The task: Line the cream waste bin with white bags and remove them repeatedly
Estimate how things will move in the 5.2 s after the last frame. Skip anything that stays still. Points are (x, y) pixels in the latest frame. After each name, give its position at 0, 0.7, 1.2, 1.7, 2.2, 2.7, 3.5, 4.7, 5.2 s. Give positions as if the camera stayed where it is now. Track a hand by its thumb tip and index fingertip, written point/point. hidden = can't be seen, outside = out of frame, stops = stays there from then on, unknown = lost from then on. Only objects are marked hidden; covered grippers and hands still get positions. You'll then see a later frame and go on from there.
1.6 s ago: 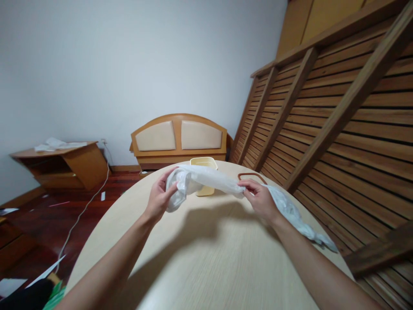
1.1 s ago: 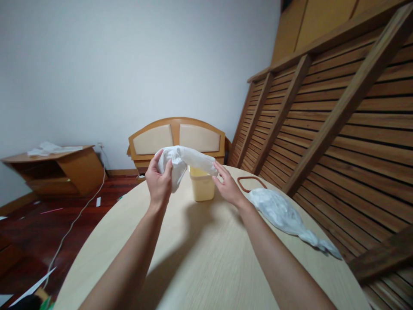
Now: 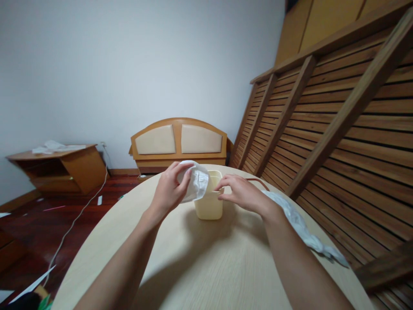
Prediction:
white plastic bin liner: (196, 182) (207, 204) (213, 202) (217, 200) (215, 196) (213, 196) (209, 195) (214, 191) (216, 188)
cream waste bin: (209, 198) (211, 209) stops
left hand: (192, 170)/(196, 166) (212, 188)/(214, 186) (214, 196)/(210, 174) (199, 190)/(196, 193) (186, 171)/(183, 165) (188, 177)/(186, 174) (185, 178)/(184, 179) (186, 180)/(182, 183) (179, 177)/(179, 180)
right hand: (218, 197)/(215, 193) (220, 205)/(218, 202) (232, 172)/(236, 175) (238, 167)/(240, 168) (239, 172)/(242, 169) (238, 175)/(236, 169) (232, 176)/(234, 182) (240, 168)/(236, 165) (247, 168)/(248, 151)

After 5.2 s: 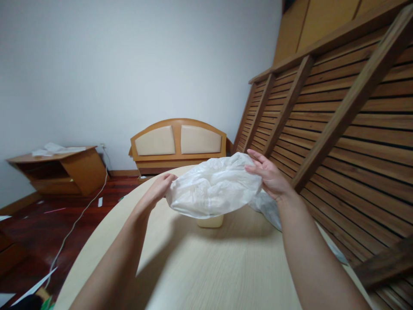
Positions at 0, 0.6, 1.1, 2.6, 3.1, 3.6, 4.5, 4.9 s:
white plastic bin liner: (214, 187) (215, 196) (220, 200) (214, 207) (212, 207) (208, 205) (213, 209) (216, 209)
left hand: (178, 177)/(178, 180) (189, 172)/(182, 169) (195, 173)/(190, 164) (198, 190)/(201, 193) (201, 193)/(203, 186) (194, 195)/(198, 194) (199, 190)/(200, 192) (191, 187)/(190, 191)
right hand: (244, 167)/(245, 151) (235, 168)/(237, 170) (225, 175)/(229, 178) (233, 184)/(237, 188) (229, 184)/(222, 176) (236, 180)/(232, 180) (228, 184)/(228, 186) (236, 181)/(237, 184)

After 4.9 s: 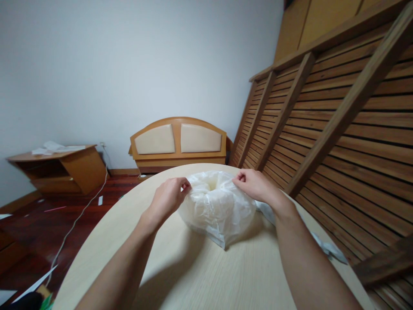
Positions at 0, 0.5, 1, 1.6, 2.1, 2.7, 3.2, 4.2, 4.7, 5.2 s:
white plastic bin liner: (215, 208) (215, 210) (216, 213) (215, 212) (218, 217) (226, 238) (223, 242) (222, 245) (220, 245) (212, 244)
cream waste bin: (210, 205) (211, 205) (211, 205) (211, 207) (213, 213) (215, 228) stops
left hand: (189, 186)/(188, 190) (185, 184)/(182, 189) (191, 183)/(189, 187) (190, 177)/(187, 177) (200, 188)/(194, 187) (195, 194)/(192, 198) (197, 190)/(192, 190) (209, 203)/(201, 186) (197, 195)/(201, 187) (198, 195)/(202, 192)
right hand: (235, 180)/(236, 184) (234, 190)/(240, 197) (225, 178)/(228, 181) (228, 175)/(231, 181) (223, 181)/(221, 179) (233, 187)/(237, 191) (236, 187)/(231, 184) (219, 190)/(218, 193) (220, 187)/(215, 185) (218, 191)/(213, 189)

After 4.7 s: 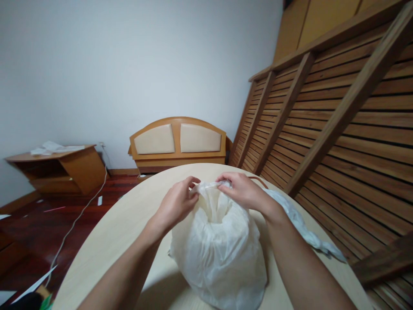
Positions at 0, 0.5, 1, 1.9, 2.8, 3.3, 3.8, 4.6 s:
white plastic bin liner: (219, 244) (212, 242) (213, 242) (212, 239) (214, 216) (222, 224) (222, 226) (223, 231)
cream waste bin: (216, 229) (215, 228) (216, 226) (212, 220) (211, 204) (215, 213) (216, 215) (217, 219)
left hand: (196, 194)/(201, 186) (197, 194)/(202, 191) (196, 196)/(201, 192) (194, 185)/(196, 188) (189, 180)/(188, 184) (195, 188)/(194, 192) (224, 219)/(224, 209) (214, 212)/(214, 211)
right hand: (219, 186)/(214, 185) (218, 190)/(213, 188) (218, 188)/(216, 190) (219, 184)/(212, 181) (226, 182)/(222, 170) (233, 183)/(230, 192) unknown

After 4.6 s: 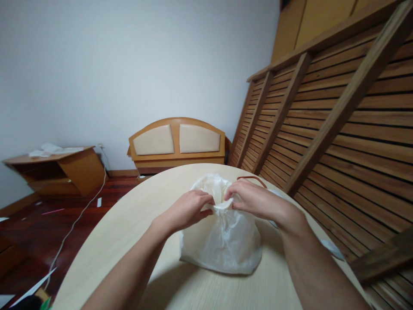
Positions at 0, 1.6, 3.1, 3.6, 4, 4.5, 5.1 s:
white plastic bin liner: (221, 229) (217, 248) (219, 245) (219, 242) (218, 233) (221, 230) (222, 236)
cream waste bin: (216, 218) (214, 230) (216, 227) (216, 226) (213, 218) (213, 215) (214, 219)
left hand: (213, 211)/(213, 210) (206, 192)/(206, 187) (206, 194)/(213, 186) (206, 193)/(212, 185) (200, 187)/(203, 181) (198, 182)/(200, 178) (205, 188)/(202, 171)
right hand: (235, 204)/(225, 202) (212, 215)/(208, 212) (214, 214)/(208, 214) (217, 203)/(211, 201) (217, 186)/(210, 185) (226, 176)/(220, 174) (221, 179)/(217, 178)

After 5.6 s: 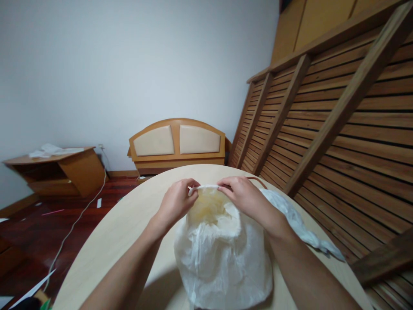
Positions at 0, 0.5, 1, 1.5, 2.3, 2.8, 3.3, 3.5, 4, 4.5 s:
white plastic bin liner: (222, 246) (218, 239) (217, 235) (219, 236) (219, 245) (219, 245) (217, 248) (216, 250) stops
cream waste bin: (213, 231) (212, 225) (210, 221) (213, 222) (214, 231) (214, 232) (212, 234) (213, 235) (210, 236) (210, 236)
left hand: (196, 192)/(200, 190) (198, 189)/(200, 190) (194, 187)/(196, 188) (197, 195)/(198, 197) (206, 194)/(206, 195) (203, 198)/(206, 190) (203, 196)/(203, 197) (202, 195)/(203, 196) (208, 193)/(209, 191) (207, 196)/(208, 191)
right hand: (217, 187)/(213, 189) (223, 187)/(219, 180) (226, 182)/(221, 180) (223, 188)/(213, 183) (216, 199)/(213, 189) (227, 193)/(221, 193) (226, 195)/(220, 196) (227, 196)/(218, 196) (225, 196)/(210, 191) (220, 195)/(208, 191)

